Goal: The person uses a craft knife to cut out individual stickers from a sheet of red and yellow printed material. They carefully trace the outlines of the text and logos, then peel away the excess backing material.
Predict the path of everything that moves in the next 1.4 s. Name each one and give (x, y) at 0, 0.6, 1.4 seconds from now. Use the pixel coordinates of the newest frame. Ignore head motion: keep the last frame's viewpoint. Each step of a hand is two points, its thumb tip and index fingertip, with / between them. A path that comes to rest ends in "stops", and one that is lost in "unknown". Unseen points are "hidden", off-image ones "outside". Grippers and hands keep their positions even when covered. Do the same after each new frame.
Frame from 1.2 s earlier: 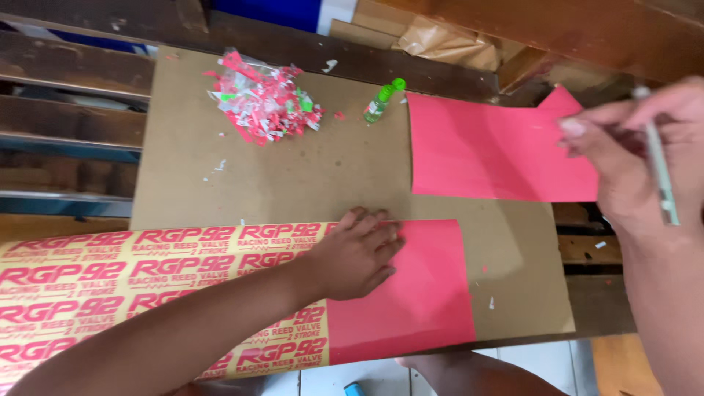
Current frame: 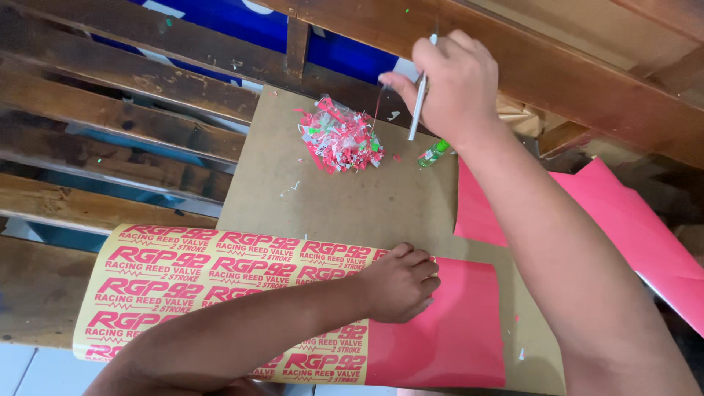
silver craft knife: (420, 97) (391, 124) (400, 148)
right hand: (381, 74)/(428, 71) (367, 146)/(380, 111) (372, 162)/(400, 138)

